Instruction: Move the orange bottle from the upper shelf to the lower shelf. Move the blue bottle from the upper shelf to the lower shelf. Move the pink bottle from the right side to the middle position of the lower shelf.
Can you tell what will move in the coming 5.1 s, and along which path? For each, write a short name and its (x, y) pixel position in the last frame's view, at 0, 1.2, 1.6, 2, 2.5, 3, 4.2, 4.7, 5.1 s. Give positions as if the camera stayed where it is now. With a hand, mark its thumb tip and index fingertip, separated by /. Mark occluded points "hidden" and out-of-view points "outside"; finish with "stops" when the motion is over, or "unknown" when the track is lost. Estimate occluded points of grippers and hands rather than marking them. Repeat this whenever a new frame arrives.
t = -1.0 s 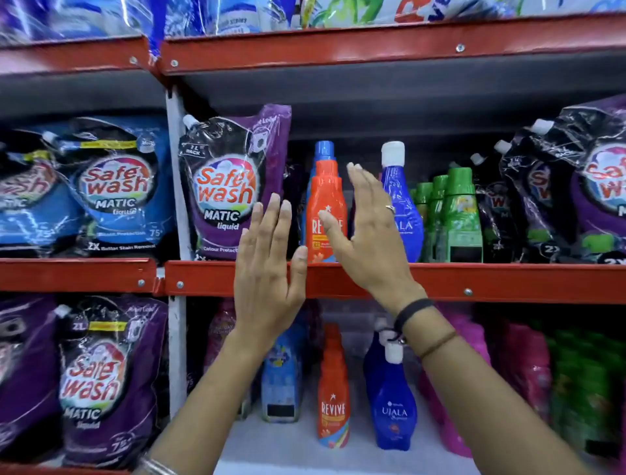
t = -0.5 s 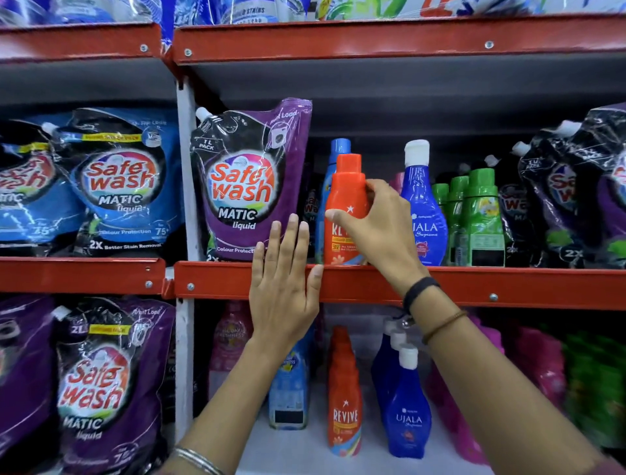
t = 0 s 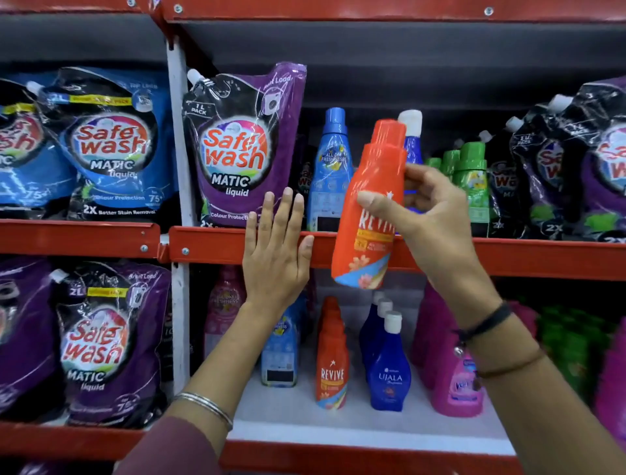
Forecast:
orange Revive bottle: (371, 206) (334, 389) stops
dark blue Ujala bottle with white cap: (413, 162) (413, 162) (413, 162) (409, 178) (444, 164) (488, 264) (400, 386) (406, 387) (406, 387)
left hand: (307, 231)/(295, 195) (318, 242)/(311, 208) (342, 242)/(332, 203) (372, 237)/(356, 199) (372, 238)/(355, 201) (372, 242)/(355, 206) (373, 242)/(357, 207) (418, 237)/(402, 199) (419, 236)/(405, 200)
right hand: (361, 192)/(386, 167) (323, 387)/(342, 355) (392, 302)/(403, 280) (408, 189)/(429, 164) (431, 177)/(455, 153) (482, 284)/(488, 248) (400, 394)/(404, 368) (580, 357)/(595, 349) (601, 385)/outside

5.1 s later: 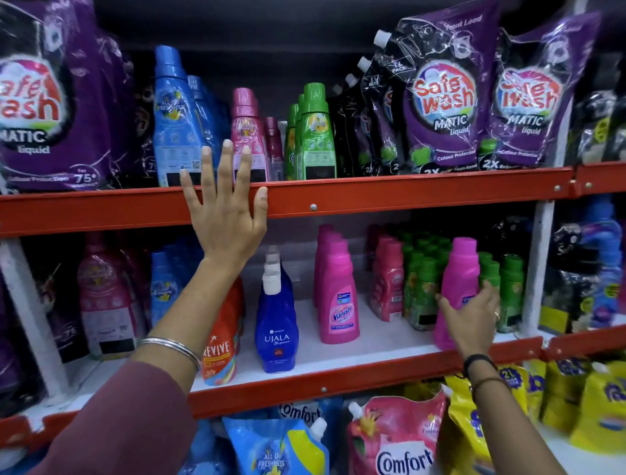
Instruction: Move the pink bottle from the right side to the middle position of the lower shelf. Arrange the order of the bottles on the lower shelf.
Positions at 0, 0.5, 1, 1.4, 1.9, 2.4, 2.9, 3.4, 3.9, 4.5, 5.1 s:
pink Vanish bottle: (459, 292) (444, 289) (357, 294) (339, 303) (342, 307) stops
left hand: (260, 184)/(242, 148) (261, 186)/(241, 148) (260, 186)/(242, 149) (261, 187)/(243, 150) (308, 277)/(306, 243) (332, 323)/(324, 301) (328, 317)/(330, 297) (293, 337)/(290, 309) (246, 326)/(260, 307) (230, 337)/(248, 307) (171, 339)/(192, 315)
right hand: (439, 296)/(486, 284) (422, 298)/(464, 284) (334, 299)/(378, 288) (320, 311)/(364, 300) (359, 296)/(368, 301) (384, 310)/(365, 304) (383, 310)/(363, 311) (341, 334)/(331, 315) (309, 319)/(290, 317) (297, 333)/(289, 316) (236, 332)/(219, 329)

